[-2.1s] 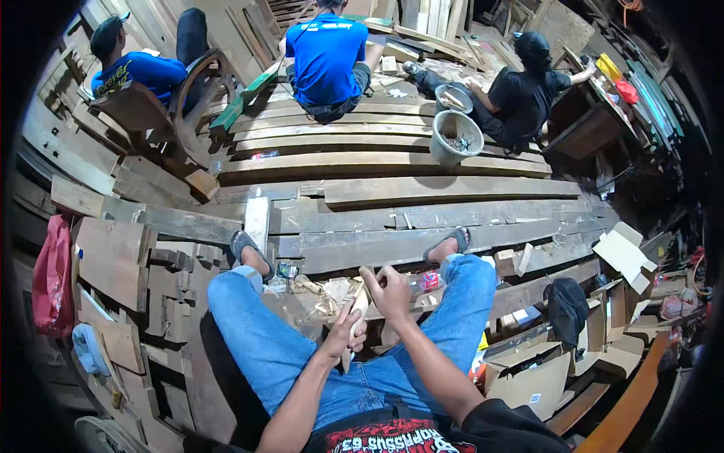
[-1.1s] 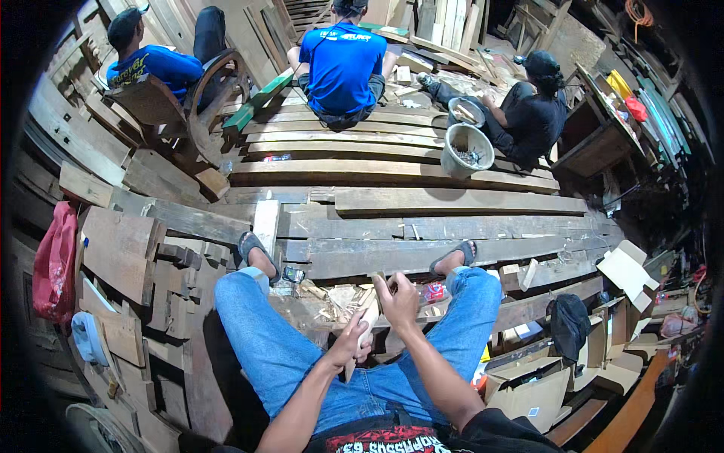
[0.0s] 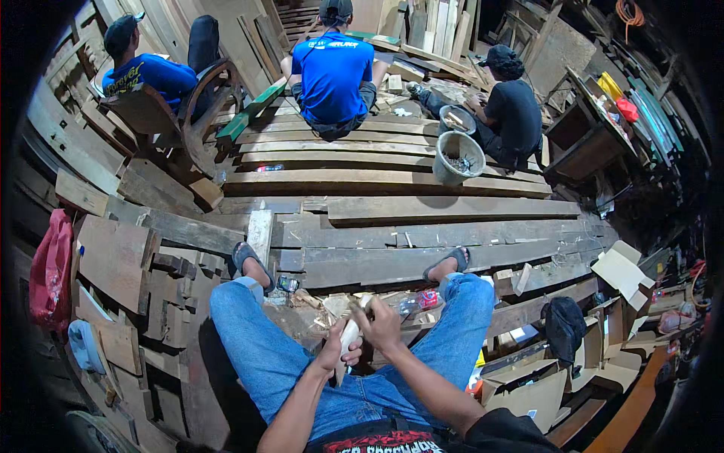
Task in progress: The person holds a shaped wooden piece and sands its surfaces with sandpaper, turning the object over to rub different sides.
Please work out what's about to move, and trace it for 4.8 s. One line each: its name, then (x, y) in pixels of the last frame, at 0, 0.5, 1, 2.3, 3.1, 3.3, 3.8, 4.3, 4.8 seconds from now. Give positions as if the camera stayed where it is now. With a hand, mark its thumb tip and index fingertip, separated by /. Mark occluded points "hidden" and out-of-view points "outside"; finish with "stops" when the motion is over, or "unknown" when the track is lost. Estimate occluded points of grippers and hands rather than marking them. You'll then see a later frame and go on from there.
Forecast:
folded sandpaper: (354, 306) (355, 312) (363, 293) (377, 285) (355, 312) (369, 293) (366, 297) (367, 290) (351, 312)
left hand: (342, 317)/(358, 333) (345, 320)/(365, 324) (346, 321)/(366, 334) (356, 324)/(372, 330) (337, 317)/(362, 323) (333, 321)/(361, 323) (328, 313)/(363, 318) (316, 311)/(363, 315) (320, 312)/(357, 322)
right hand: (354, 305)/(371, 312) (354, 312)/(371, 316) (363, 293)/(377, 302) (376, 283)/(388, 296) (356, 309)/(371, 315) (368, 291)/(382, 298) (367, 294)/(382, 302) (368, 289)/(380, 293) (349, 317)/(364, 316)

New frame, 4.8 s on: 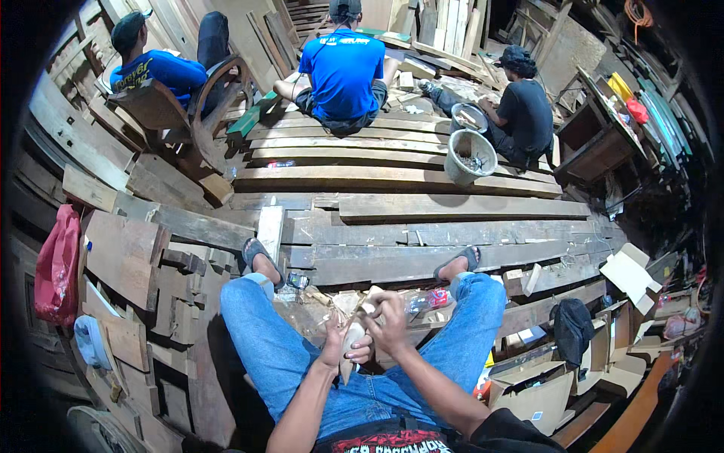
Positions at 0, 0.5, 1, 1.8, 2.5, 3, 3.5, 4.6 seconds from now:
pale carved wooden piece: (355, 330) (366, 329) (367, 331) (357, 332) (371, 327) (363, 329) (362, 332) (369, 327)
folded sandpaper: (363, 310) (383, 294) (386, 291) (363, 312) (390, 278) (370, 306) (377, 307) (383, 285)
left hand: (332, 310)/(370, 320) (345, 313)/(378, 326) (346, 315)/(381, 320) (335, 311)/(373, 321) (344, 318)/(382, 323) (330, 313)/(378, 319) (334, 315)/(379, 318) (341, 314)/(381, 317)
right hand: (361, 315)/(376, 314) (380, 293)/(396, 300) (385, 290)/(400, 299) (364, 316)/(378, 318) (389, 278)/(402, 284) (369, 312)/(384, 312) (373, 304)/(387, 308) (385, 284)/(396, 292)

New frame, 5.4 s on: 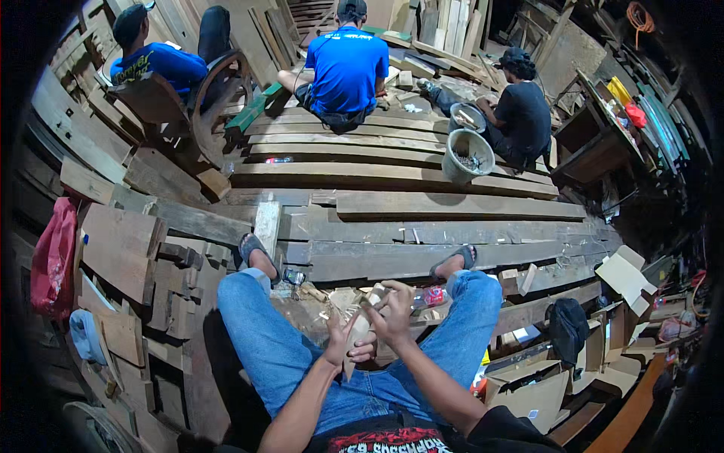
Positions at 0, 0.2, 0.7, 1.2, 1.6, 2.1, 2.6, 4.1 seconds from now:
folded sandpaper: (365, 301) (377, 289) (383, 279) (357, 305) (380, 285) (357, 306) (377, 288) (399, 271)
left hand: (328, 309)/(375, 313) (329, 309)/(375, 317) (334, 315)/(374, 319) (326, 309)/(365, 313) (336, 314)/(376, 317) (328, 308)/(372, 311) (335, 319)/(378, 324) (343, 309)/(378, 310)
right hand: (366, 303)/(382, 305) (378, 289)/(392, 296) (378, 281)/(392, 285) (356, 308)/(373, 309) (378, 287)/(391, 293) (362, 303)/(378, 305) (377, 290)/(391, 294) (397, 273)/(406, 284)

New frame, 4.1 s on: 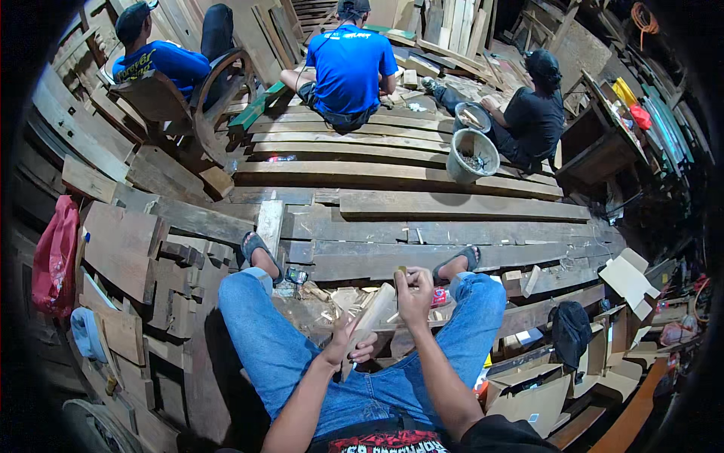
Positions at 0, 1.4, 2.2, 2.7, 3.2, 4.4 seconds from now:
folded sandpaper: (400, 273) (378, 282) (362, 292) (377, 281) (363, 301) (378, 317)
left hand: (343, 311)/(378, 312) (365, 312)/(372, 318) (368, 319)/(369, 323) (363, 314)/(370, 330) (363, 316)/(371, 322) (368, 312)/(376, 334)
right hand: (398, 275)/(408, 286) (379, 286)/(387, 296) (365, 297)/(376, 303) (379, 285)/(391, 294) (366, 303)/(372, 296) (375, 313)/(379, 307)

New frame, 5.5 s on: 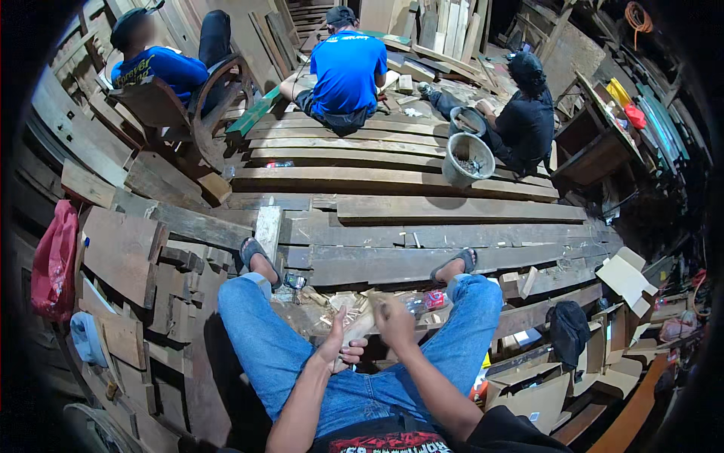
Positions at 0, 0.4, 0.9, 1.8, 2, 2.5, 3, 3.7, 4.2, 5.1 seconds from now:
pale carved wooden piece: (358, 330) (357, 329) (358, 327) (355, 324) (351, 323) (361, 324) (356, 326) (359, 324) (365, 322) (371, 322)
folded sandpaper: (376, 302) (377, 306) (386, 295) (371, 303) (367, 306) (392, 285) (372, 296) (381, 293) (393, 283) (396, 280)
right hand: (376, 305)/(379, 298) (375, 308)/(379, 302) (381, 300)/(384, 292) (369, 306)/(372, 299) (370, 310)/(374, 303) (388, 294)/(393, 290) (375, 301)/(380, 293) (384, 297)/(388, 292) (393, 287)/(395, 282) (397, 288)/(398, 284)

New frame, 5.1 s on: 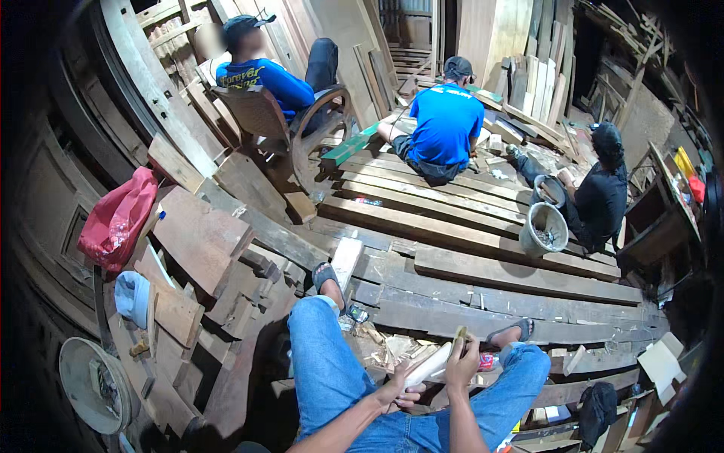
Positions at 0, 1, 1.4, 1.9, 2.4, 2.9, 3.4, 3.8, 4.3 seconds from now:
folded sandpaper: (459, 336) (436, 353) (469, 338) (457, 344) (440, 349) (456, 343) (458, 333) (438, 349) (457, 338)
right hand: (458, 343)/(460, 340) (440, 355)/(447, 351) (466, 341)/(473, 337) (457, 347)/(461, 343) (441, 356)/(449, 348) (457, 348)/(460, 343) (455, 340)/(459, 337) (439, 354)/(445, 351) (456, 340)/(459, 340)

